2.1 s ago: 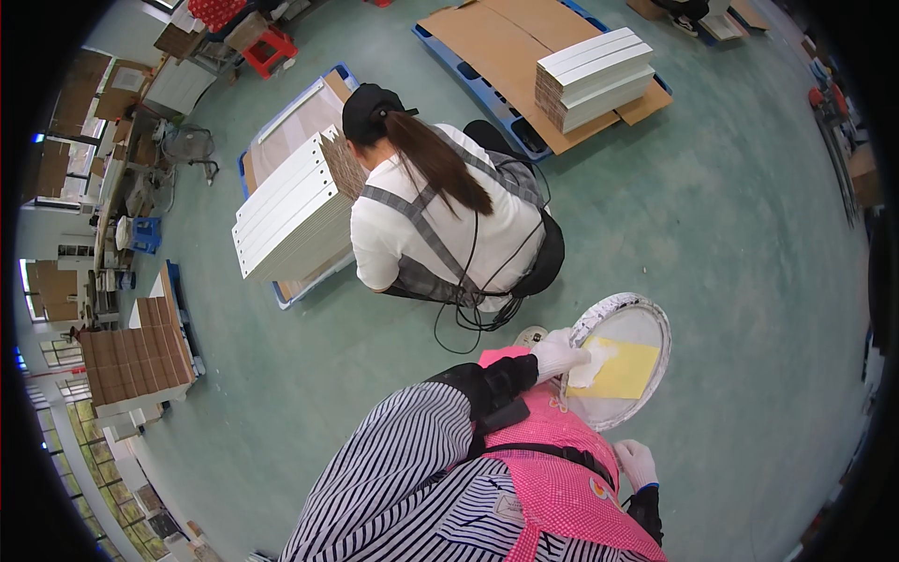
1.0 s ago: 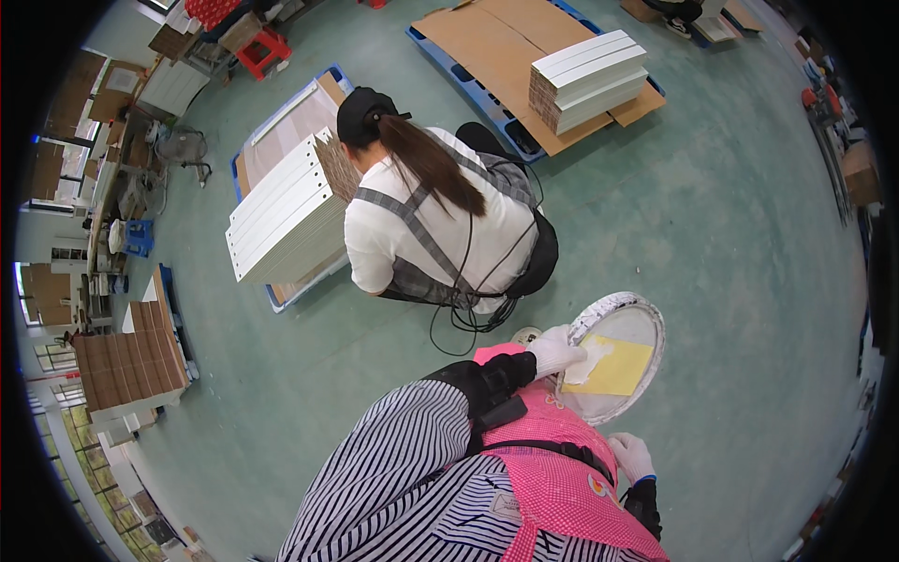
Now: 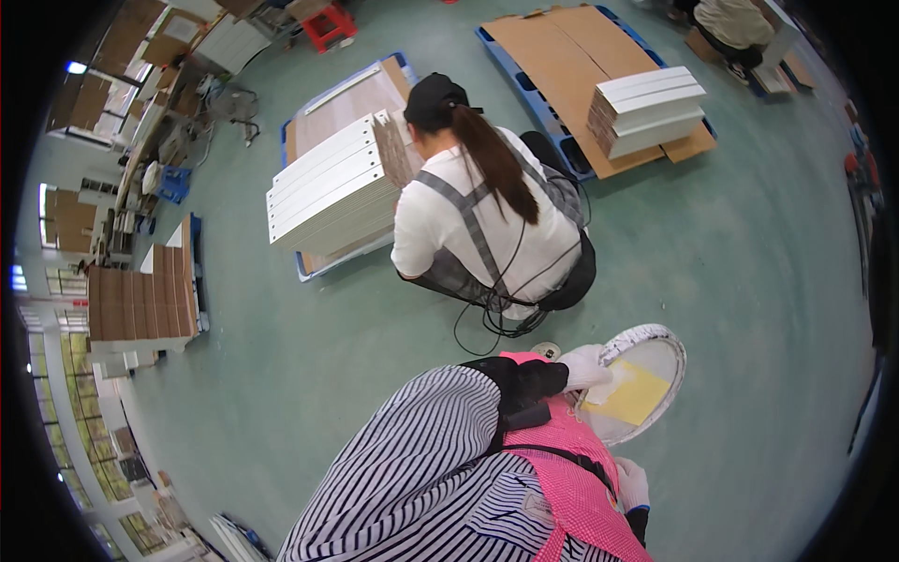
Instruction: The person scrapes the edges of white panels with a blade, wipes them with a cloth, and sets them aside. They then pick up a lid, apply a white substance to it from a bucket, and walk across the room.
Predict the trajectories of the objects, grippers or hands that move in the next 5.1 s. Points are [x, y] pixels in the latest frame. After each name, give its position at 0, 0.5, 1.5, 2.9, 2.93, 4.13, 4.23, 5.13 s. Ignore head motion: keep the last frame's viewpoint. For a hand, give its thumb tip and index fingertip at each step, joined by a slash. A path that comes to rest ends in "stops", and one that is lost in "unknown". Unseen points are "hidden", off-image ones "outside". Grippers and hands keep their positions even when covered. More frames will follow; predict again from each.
round white lid with yellow sheet: [631, 385] [625, 378] [599, 392] [253, 383] [251, 382] [235, 350] [236, 350] [242, 353]
left hand: [609, 375]/[605, 365] [604, 373]/[599, 362] [568, 393]/[565, 379] [243, 407]/[252, 404] [241, 404]/[250, 401] [216, 367]/[228, 369] [217, 368]/[228, 370] [222, 371]/[234, 372]
right hand: [616, 466]/[615, 460] [616, 456]/[614, 452] [611, 453]/[605, 451] [286, 280]/[291, 253] [286, 276]/[290, 250] [271, 245]/[290, 229] stops

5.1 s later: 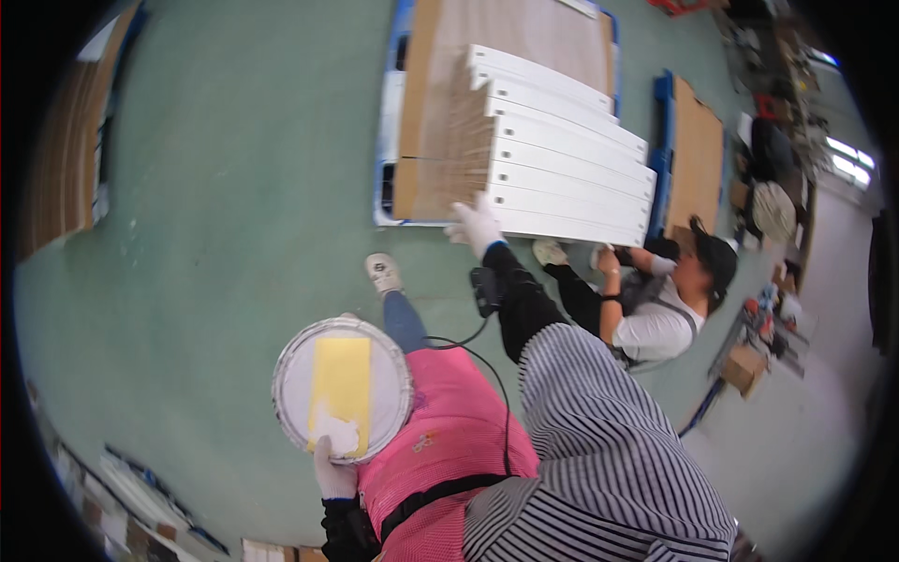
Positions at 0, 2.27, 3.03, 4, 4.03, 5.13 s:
round white lid with yellow sheet: [343, 391] outside outside [728, 517] [728, 515] [779, 438]
left hand: [324, 439]/[326, 423] outside outside [733, 509]/[729, 511] [733, 509]/[729, 510] [782, 432]/[780, 432]
right hand: [455, 205]/[481, 194] outside outside outside outside [723, 493]/[721, 494]

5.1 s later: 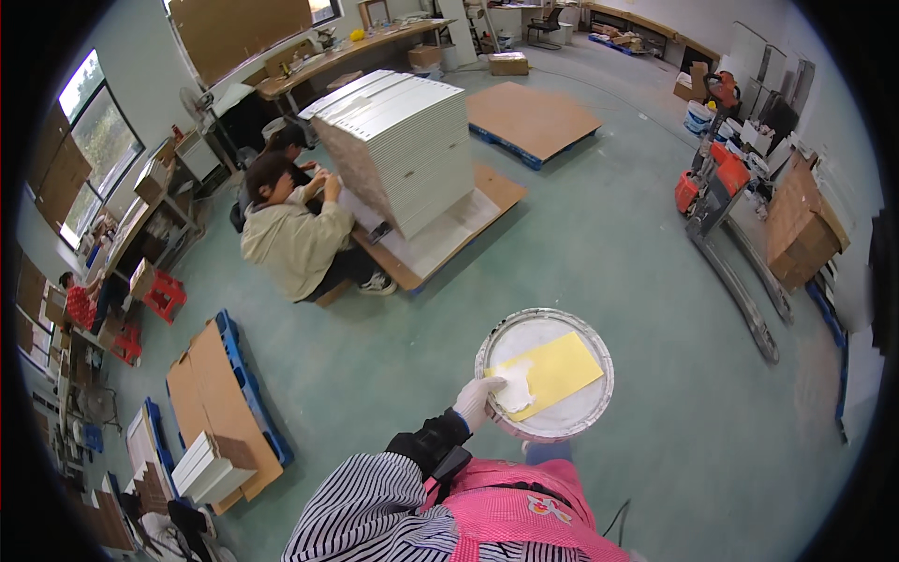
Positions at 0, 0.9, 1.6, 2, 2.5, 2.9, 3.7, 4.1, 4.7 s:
round white lid with yellow sheet: [544, 375] [591, 147] [613, 106] [632, 94] [631, 91] [636, 86] [671, 103] [676, 113] [673, 118]
left hand: [499, 379]/[500, 382] [570, 153]/[568, 153] [596, 101]/[596, 104] [617, 87]/[619, 92] [620, 83]/[621, 87] [628, 79]/[628, 83] [665, 94]/[665, 98] [673, 102]/[673, 106] [674, 108]/[671, 111]
right hand: [616, 543]/[616, 546] [674, 277]/[673, 284] [661, 159]/[659, 162] [673, 165]/[671, 168] [673, 139]/[673, 141] [666, 114]/[666, 118] [683, 126]/[681, 128] [688, 141]/[687, 141] [687, 158]/[686, 158]

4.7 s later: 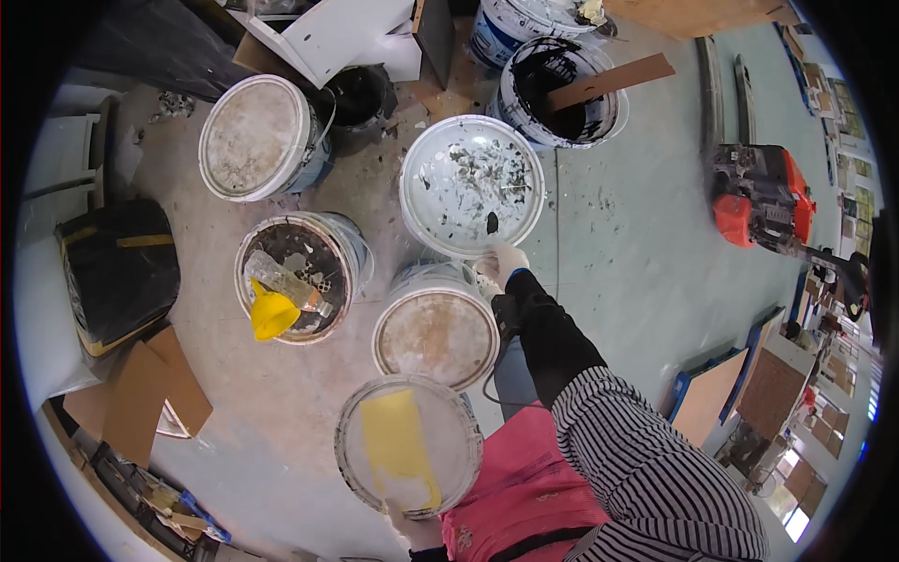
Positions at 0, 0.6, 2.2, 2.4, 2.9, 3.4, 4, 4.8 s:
round white lid with yellow sheet: [409, 445] [409, 416] [412, 412] [425, 421] [397, 434] [390, 284] [461, 220] [469, 195]
white bucket lid with black stains: [472, 185] [475, 186] [412, 278] stops
flat wooden stir stick coated in white: hidden hidden [474, 192] [474, 192] [477, 182] [508, 200] [558, 231] [551, 223]
left hand: [387, 498]/[393, 479] [385, 467]/[393, 452] [383, 458]/[392, 445] [401, 470]/[414, 463] [371, 485]/[380, 479] [354, 343]/[361, 330] [431, 255]/[431, 244] [417, 249]/[423, 228]
right hand: [494, 244]/[488, 248] [499, 252]/[504, 246] [500, 201]/[510, 199] [484, 205]/[492, 199] [495, 191]/[503, 189] [556, 248]/[569, 241] [630, 310]/[643, 260] [591, 330]/[555, 297]

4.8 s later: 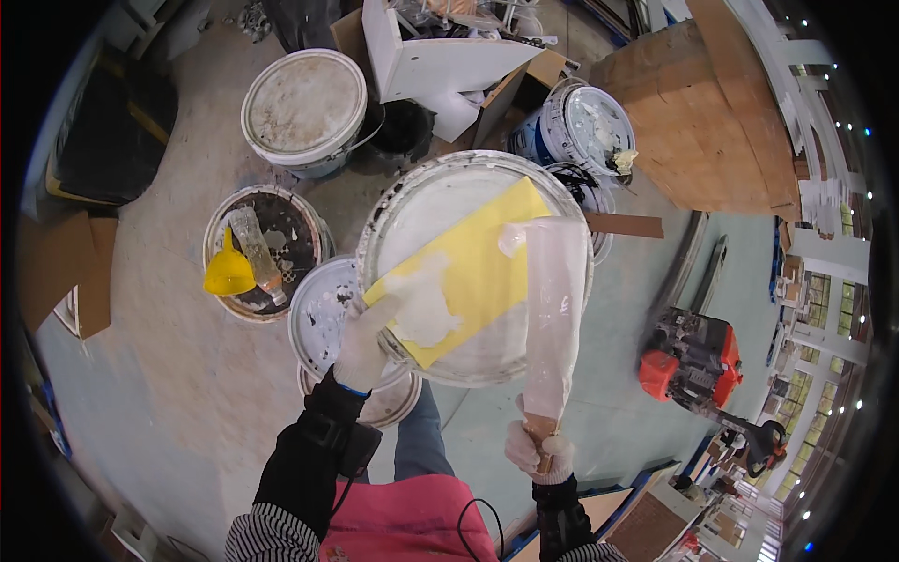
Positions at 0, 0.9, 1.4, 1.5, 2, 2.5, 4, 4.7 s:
round white lid with yellow sheet: [473, 268] [270, 217] [267, 254] [270, 257] [421, 303] [637, 471] [729, 477] [753, 435]
white bucket lid with black stains: [334, 318] [366, 321] [449, 273] [464, 253] [504, 280] [504, 280] hidden hidden
flat wooden stir stick coated in white: [553, 330] [449, 270] hidden hidden hidden hidden hidden hidden
left hand: [395, 299]/[407, 280] [204, 284]/[216, 264] [202, 324]/[215, 301] [208, 332]/[220, 308] [329, 402]/[338, 346] [601, 498]/[613, 489] [732, 472]/[728, 470] [754, 432]/[750, 431]
right hand: [551, 441]/[515, 399] [413, 335]/[422, 337] [480, 305]/[482, 310] [485, 290]/[489, 297] [517, 420]/[509, 427] [487, 536]/[488, 531] [607, 517]/[602, 516] [692, 493]/[687, 493]

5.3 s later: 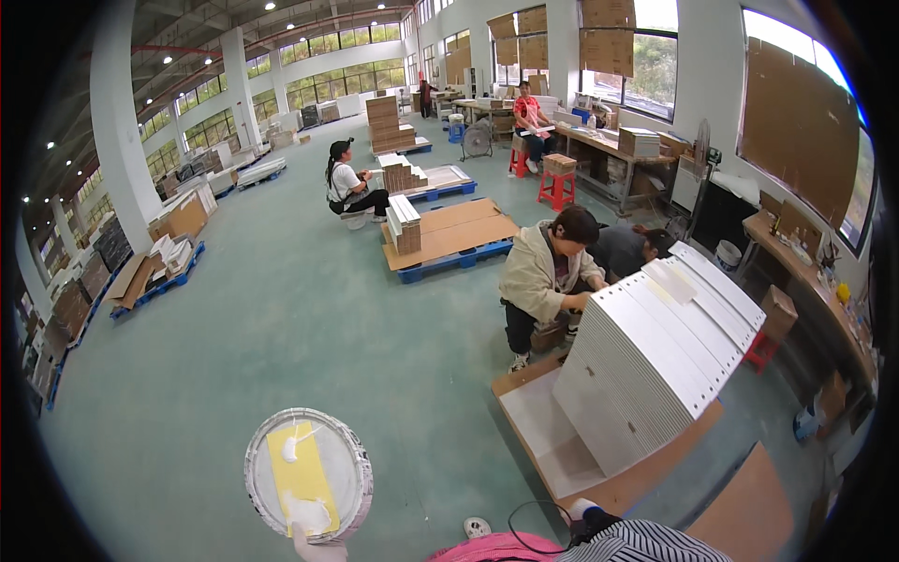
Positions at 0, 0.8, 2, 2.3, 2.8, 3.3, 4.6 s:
round white lid with yellow sheet: [308, 475] [277, 303] [281, 219] [281, 211] [276, 201] [280, 186] [287, 186]
left hand: [298, 524]/[308, 509] [255, 326]/[265, 329] [265, 226]/[270, 232] [267, 219]/[271, 222] [265, 209]/[267, 212] [265, 194]/[269, 196] [273, 192]/[278, 194]
right hand: [560, 518]/[566, 514] [446, 389]/[448, 388] [388, 284]/[392, 288] [360, 252]/[361, 258] [362, 229]/[365, 232] [345, 228]/[348, 232] [339, 217]/[342, 221]

